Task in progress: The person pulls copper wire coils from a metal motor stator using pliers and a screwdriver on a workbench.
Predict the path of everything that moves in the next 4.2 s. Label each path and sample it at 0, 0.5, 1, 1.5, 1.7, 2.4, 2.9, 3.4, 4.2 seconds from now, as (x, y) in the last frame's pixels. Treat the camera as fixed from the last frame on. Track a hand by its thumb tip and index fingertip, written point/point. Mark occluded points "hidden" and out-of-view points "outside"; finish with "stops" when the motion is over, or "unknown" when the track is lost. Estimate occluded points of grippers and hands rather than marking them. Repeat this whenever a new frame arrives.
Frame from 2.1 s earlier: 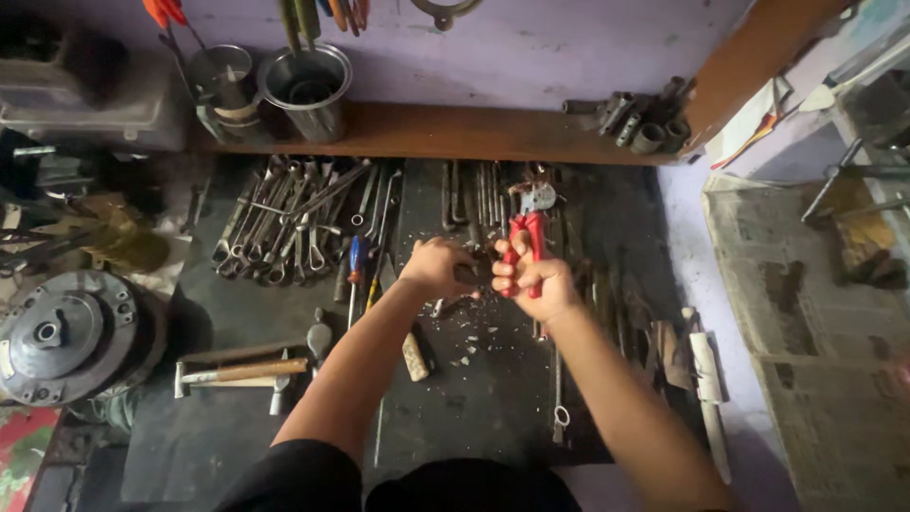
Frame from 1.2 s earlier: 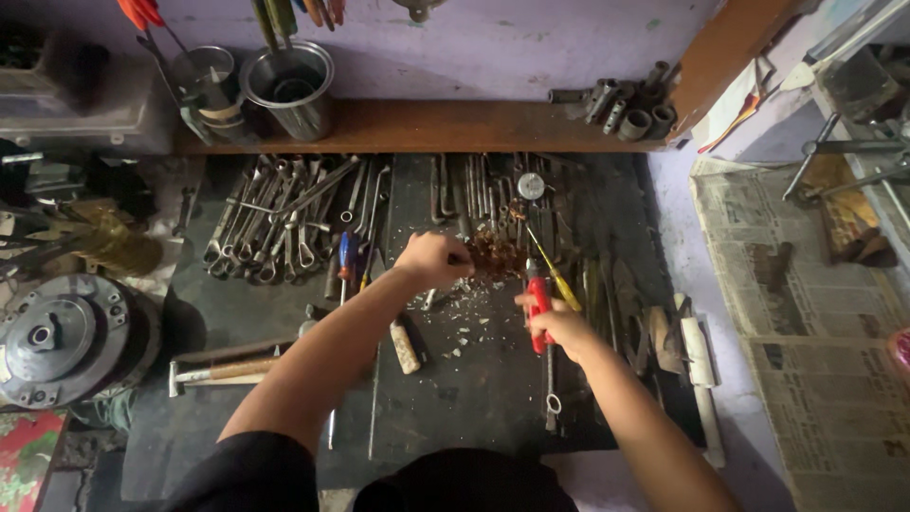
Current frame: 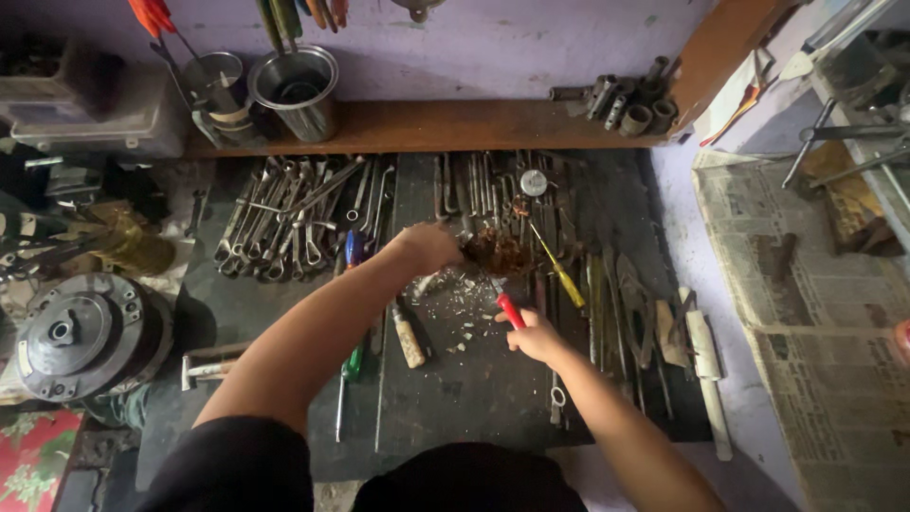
red-handled pliers: (509, 309) (509, 308) (507, 307) (515, 312) (513, 312) (522, 293) (503, 312) (502, 315) (497, 301)
metal motor stator: (459, 250) (456, 252) (471, 250) (476, 285) (473, 291) (456, 268) (457, 268) (454, 270) (449, 270)
left hand: (448, 265)/(455, 263) (450, 239)/(435, 230) (482, 251)/(479, 226) (479, 272)/(466, 275) (472, 271)/(453, 279) (457, 253)/(432, 257) (460, 264)/(445, 250) (453, 264)/(437, 261) (447, 265)/(432, 262)
right hand: (512, 342)/(501, 319) (513, 343)/(500, 321) (510, 341)/(496, 318) (513, 338)/(499, 317) (511, 341)/(498, 319) (518, 318)/(510, 297) (509, 345)/(503, 333) (507, 340)/(490, 321) (492, 333)/(520, 330)

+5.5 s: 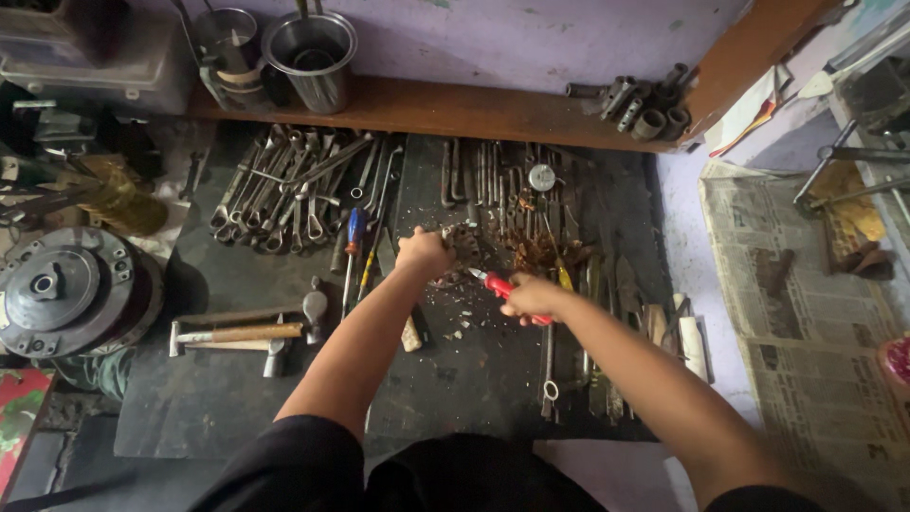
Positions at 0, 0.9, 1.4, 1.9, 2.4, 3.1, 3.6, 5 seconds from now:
right hand: (507, 312)/(504, 294) (493, 305)/(526, 308) (516, 301)/(527, 285) (522, 313)/(507, 307) (510, 298)/(498, 296) (519, 292)/(527, 284) (494, 305)/(531, 292) (512, 295)/(507, 296)

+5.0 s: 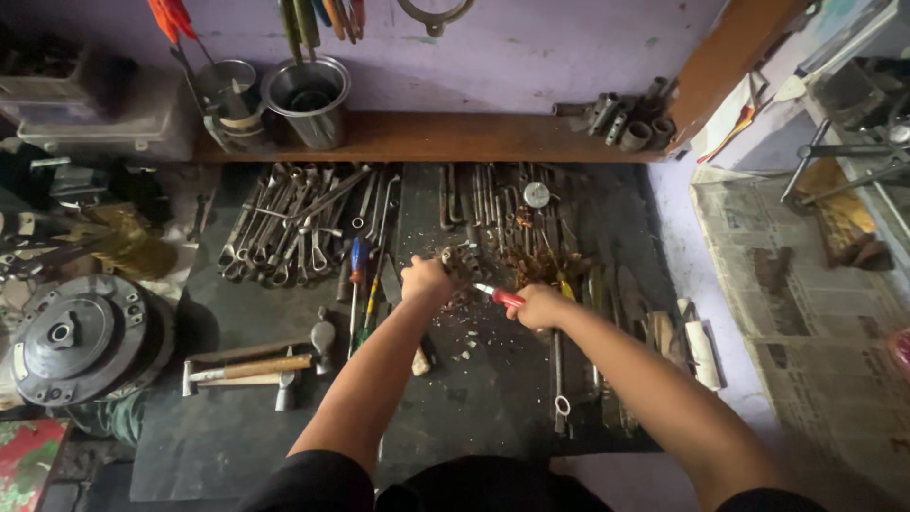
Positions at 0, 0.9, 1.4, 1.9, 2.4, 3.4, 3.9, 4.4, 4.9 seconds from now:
red-handled pliers: (503, 297) (498, 280) (506, 298) (507, 300) (503, 301) (503, 300) (498, 292) (503, 296) (507, 300)
right hand: (515, 314)/(511, 316) (514, 291)/(516, 288) (515, 319)/(514, 301) (510, 326)/(520, 316) (503, 337)/(519, 319) (531, 316)/(517, 322) (518, 303)/(519, 284) (507, 317)/(531, 304) (524, 312)/(519, 288)

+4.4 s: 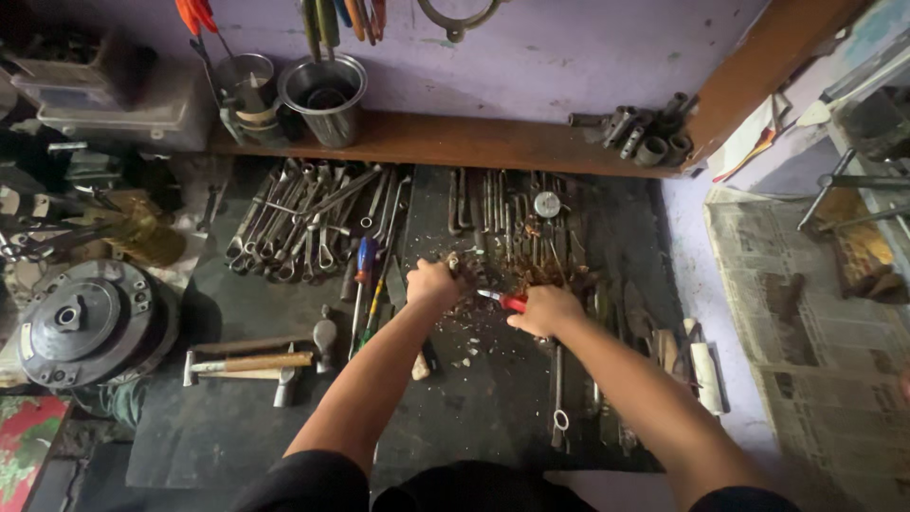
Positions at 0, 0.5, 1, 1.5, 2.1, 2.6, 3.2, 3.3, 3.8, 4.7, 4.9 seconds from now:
red-handled pliers: (509, 302) (513, 305) (528, 328) stops
yellow-handled screwdriver: hidden hidden hidden (566, 288) (580, 291) (532, 313) (526, 309) (520, 315) (526, 304) (517, 309) (512, 312)
left hand: (470, 281)/(443, 275) (460, 277)/(442, 276) (459, 276)/(440, 276) (465, 266)/(441, 265) (440, 268)/(439, 269) (440, 275)/(440, 274) stops
right hand: (511, 321)/(536, 310) (529, 318)/(525, 294) (548, 294)/(548, 281) (567, 303)/(575, 309) (581, 307)/(588, 302) (542, 322)/(545, 308) (534, 321)/(537, 320) (528, 325)/(528, 321) (541, 315)/(541, 304) (528, 318)/(535, 324) (519, 319)/(527, 333)

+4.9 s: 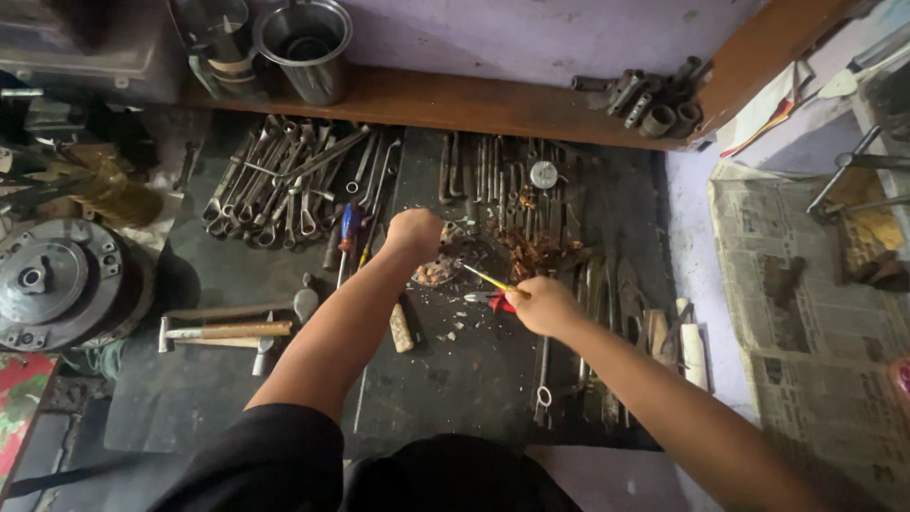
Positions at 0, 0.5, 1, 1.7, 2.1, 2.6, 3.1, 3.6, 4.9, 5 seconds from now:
red-handled pliers: (498, 300) (498, 300) (498, 300) (498, 300) (498, 300) (486, 298) (475, 275) (461, 259) (476, 268) (479, 266)
yellow-handled screwdriver: (500, 284) (512, 272) (503, 279) (499, 270) (521, 267) (557, 269) stops
right hand: (508, 292)/(515, 307) (523, 284)/(524, 269) (501, 292)/(518, 293) (492, 275)/(507, 280) (526, 277)/(539, 282) (503, 312)/(502, 295) (506, 278)/(504, 273) (484, 268)/(499, 267) (496, 286)/(510, 270) (501, 285)/(501, 248)

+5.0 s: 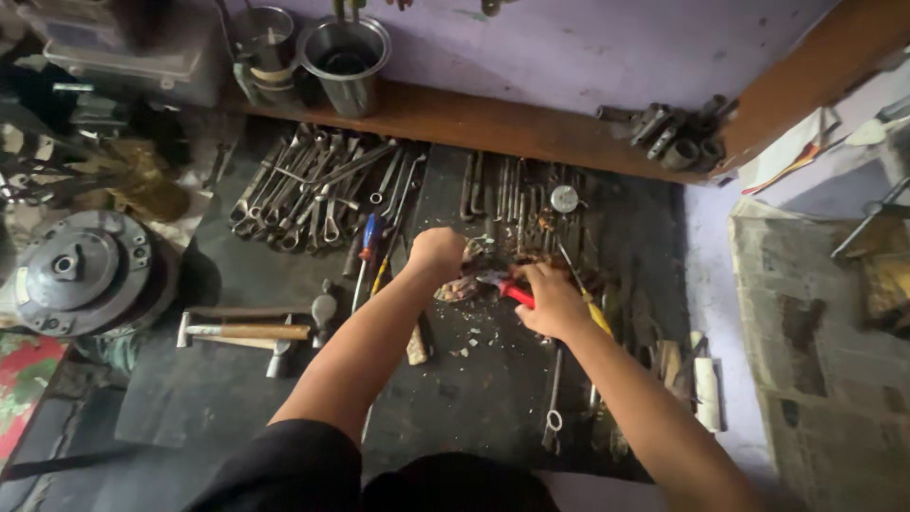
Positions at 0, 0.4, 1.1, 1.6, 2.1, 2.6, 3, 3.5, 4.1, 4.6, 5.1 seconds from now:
red-handled pliers: (513, 290) (511, 284) (511, 284) (503, 307) (505, 304) (509, 312) (511, 304) (496, 266) (505, 272) (508, 282) (506, 280)
metal motor stator: (461, 276) (459, 276) (459, 275) (457, 275) (458, 275) (460, 273) (459, 273) (455, 258) stops
left hand: (450, 264)/(452, 257) (449, 265)/(447, 258) (448, 259)/(448, 258) (447, 269)/(444, 260) (448, 263)/(448, 260) (448, 261)/(448, 259) (451, 262)/(450, 257) (442, 247)/(446, 247) (444, 253)/(445, 254) (449, 249)/(450, 252) (452, 256)/(452, 256)
right hand: (515, 307)/(517, 270) (528, 302)/(523, 260) (532, 304)/(532, 282) (519, 323)/(516, 299) (524, 322)/(515, 323) (516, 334)/(499, 325) (515, 321)/(506, 319) (520, 283)/(525, 281) (498, 301)/(531, 259) (508, 307)/(535, 295) (502, 296)/(525, 288)

